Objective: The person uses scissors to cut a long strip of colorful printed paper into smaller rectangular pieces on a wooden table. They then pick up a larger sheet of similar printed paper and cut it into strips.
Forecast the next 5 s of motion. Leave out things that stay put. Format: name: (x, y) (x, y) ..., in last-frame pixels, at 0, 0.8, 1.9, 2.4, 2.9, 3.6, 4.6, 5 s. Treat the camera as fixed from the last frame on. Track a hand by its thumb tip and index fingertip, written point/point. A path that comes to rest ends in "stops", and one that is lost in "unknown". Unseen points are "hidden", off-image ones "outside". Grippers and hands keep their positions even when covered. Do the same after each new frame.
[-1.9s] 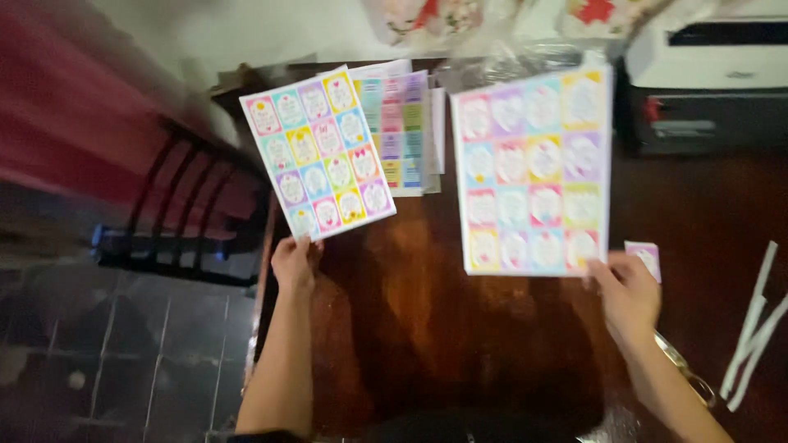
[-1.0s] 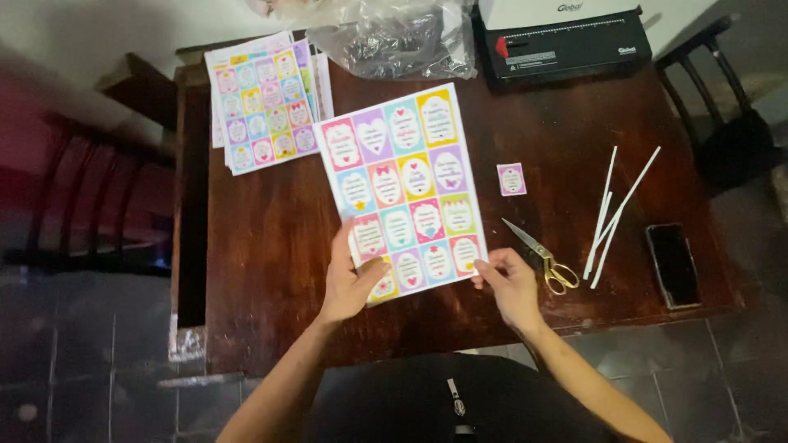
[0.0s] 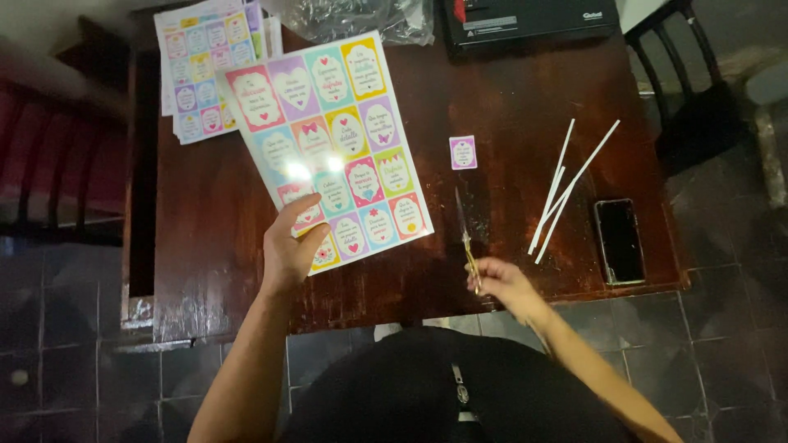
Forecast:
sheet of large colorful printed labels: (332, 155) (318, 138) (324, 123) (321, 113) (322, 115) (338, 144) (350, 153) (352, 156)
gold-handled scissors: (467, 240) (448, 250) (452, 234) (455, 228) (454, 228) (452, 238) (451, 227) (450, 220)
left hand: (326, 228)/(318, 199) (316, 221)/(303, 187) (324, 205)/(310, 172) (321, 199)/(308, 163) (319, 199)/(307, 164) (326, 224)/(319, 191) (332, 231)/(326, 197) (333, 233)/(328, 200)
right hand: (472, 282)/(467, 272) (449, 293)/(454, 292) (453, 274)/(455, 279) (456, 271)/(460, 274) (452, 273)/(458, 276) (447, 269)/(452, 275) (443, 255)/(446, 259) (441, 250)/(445, 256)

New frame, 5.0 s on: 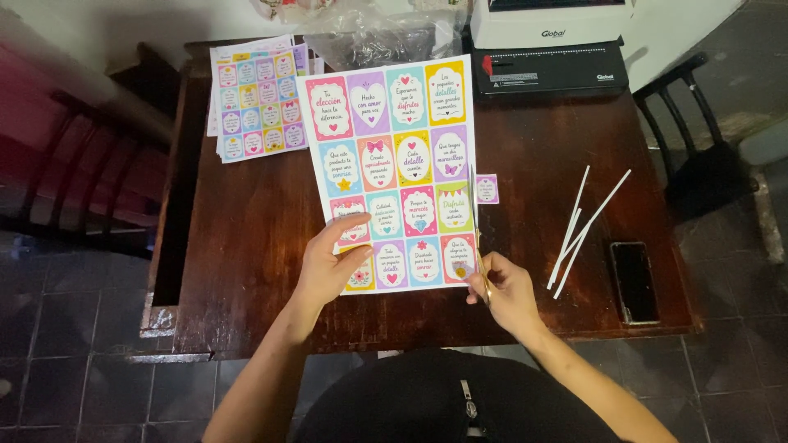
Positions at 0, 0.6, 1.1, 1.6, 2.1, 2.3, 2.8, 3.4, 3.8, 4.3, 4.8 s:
sheet of large colorful printed labels: (394, 178) (393, 180) (403, 194) (403, 195) (414, 210) (414, 209) (423, 219) (476, 227) (543, 221) (445, 229) (382, 197)
gold-handled scissors: (478, 246) (475, 239) (480, 231) (481, 226) (489, 217) (489, 215) (501, 203) (566, 209) (649, 212) (509, 130) (527, 144)
left hand: (370, 250)/(368, 218) (368, 250)/(367, 219) (373, 260)/(373, 229) (374, 261)/(375, 231) (378, 269)/(380, 238) (378, 268)/(380, 238) (384, 274)/(388, 243) (426, 272)/(435, 244) (483, 259)/(495, 231) (372, 263)/(390, 248) (326, 264)/(323, 244)
right hand: (470, 274)/(473, 280) (463, 269)/(472, 279) (468, 258)/(477, 267) (465, 257)/(479, 267) (475, 245)/(484, 257) (474, 246)/(485, 257) (483, 236)/(490, 247) (539, 245)/(541, 257) (612, 246)/(617, 258) (512, 185)/(531, 170) (487, 195)/(504, 189)

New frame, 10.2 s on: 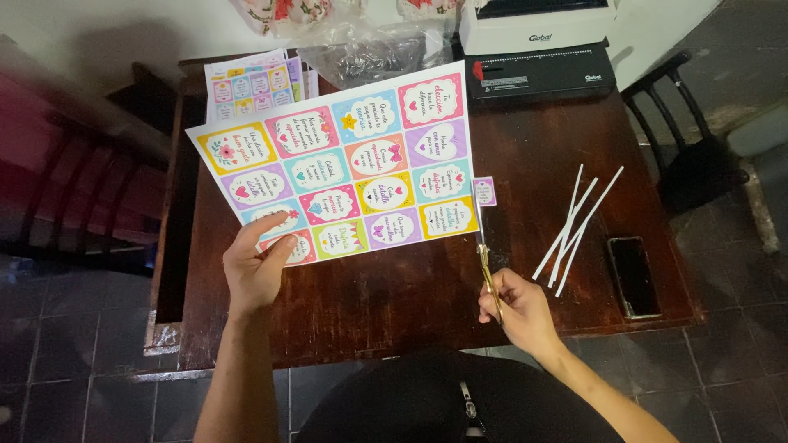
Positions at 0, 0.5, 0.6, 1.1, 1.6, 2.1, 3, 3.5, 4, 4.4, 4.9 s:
sheet of large colorful printed labels: (345, 171) (350, 179) (356, 181) (358, 189) (363, 187) (373, 201) (385, 208) (411, 218) (471, 209) (428, 235) (360, 190)
gold-handled scissors: (483, 251) (483, 252) (485, 250) (487, 239) (487, 244) (498, 231) (507, 226) (533, 228) (603, 231) (472, 179) (461, 151)
left hand: (291, 240)/(285, 218) (293, 242)/(287, 220) (296, 244)/(292, 222) (299, 247)/(297, 226) (301, 248)/(297, 226) (307, 251)/(305, 231) (315, 252)/(314, 232) (340, 251)/(341, 230) (400, 229)/(405, 208) (346, 232)/(358, 222) (356, 266)/(349, 238)
right hand: (481, 296)/(486, 299) (477, 292)/(484, 293) (479, 287)/(483, 288) (476, 279)/(485, 282) (475, 278)/(483, 282) (494, 276)/(488, 273) (487, 264)/(499, 271) (511, 267)/(520, 278) (572, 265)/(579, 277) (486, 224)/(501, 208) (445, 205)/(460, 198)

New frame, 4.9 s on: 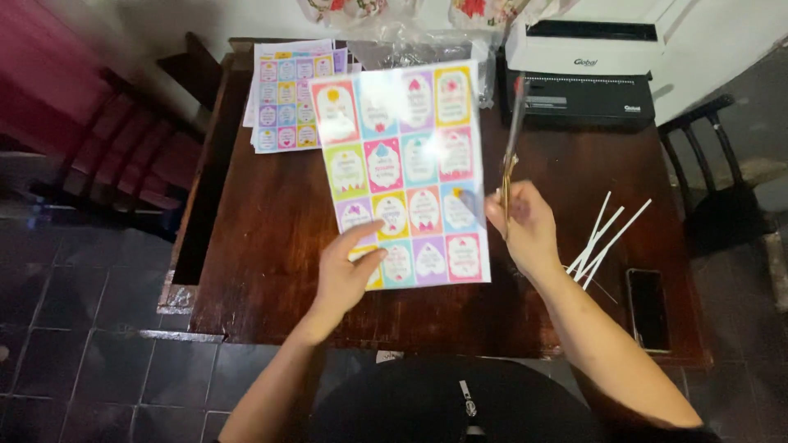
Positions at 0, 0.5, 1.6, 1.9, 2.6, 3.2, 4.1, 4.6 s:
sheet of large colorful printed labels: (403, 182) (412, 140) (420, 148) (417, 146) (416, 144) (427, 162) (432, 166) (444, 187)
gold-handled scissors: (510, 160) (500, 285) (500, 283) (500, 283) (495, 278) (503, 271) (506, 259) (516, 254)
left hand: (386, 256)/(384, 227) (391, 219)/(386, 184) (398, 227)/(393, 192) (397, 226)/(392, 192) (393, 225)/(388, 191) (399, 237)/(399, 203) (401, 242)/(401, 208) (408, 254)/(411, 223)
right hand: (485, 210)/(500, 206) (492, 332)/(496, 325) (498, 336)/(497, 327) (492, 330)/(498, 327) (487, 323)/(496, 325) (489, 306)/(495, 309) (488, 300)/(496, 302) (493, 291)/(506, 299)

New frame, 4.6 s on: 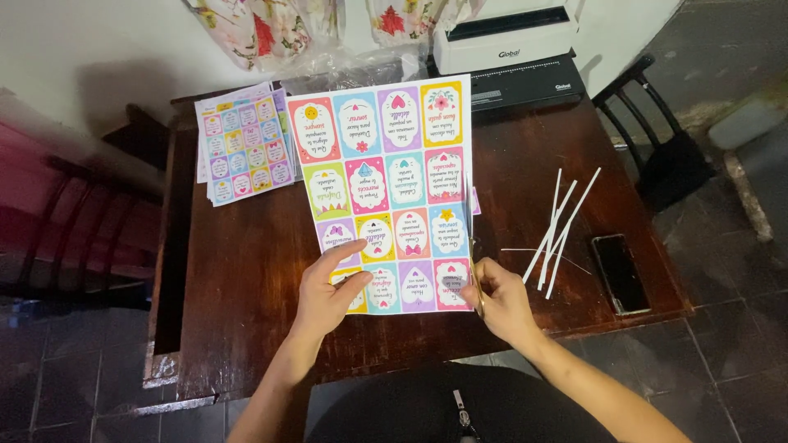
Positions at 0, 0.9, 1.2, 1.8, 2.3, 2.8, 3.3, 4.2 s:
sheet of large colorful printed labels: (387, 203) (408, 224) (412, 227) (416, 227) (434, 241) (444, 242) (502, 241) (403, 238)
gold-handled scissors: (473, 249) (487, 235) (490, 230) (492, 230) (514, 222) (528, 213) (590, 224) (486, 109)
left hand: (369, 275)/(364, 245) (376, 287)/(374, 256) (381, 290)/(379, 259) (386, 291)/(385, 261) (392, 299)/(394, 268) (401, 301)/(404, 270) (451, 288)/(460, 261) (335, 286)/(354, 262)
right hand: (460, 290)/(475, 293) (469, 278)/(475, 280) (476, 275)/(487, 280) (472, 275)/(486, 279) (496, 259)/(495, 263) (507, 253)/(510, 263) (559, 257)/(564, 269) (491, 161)/(504, 155)

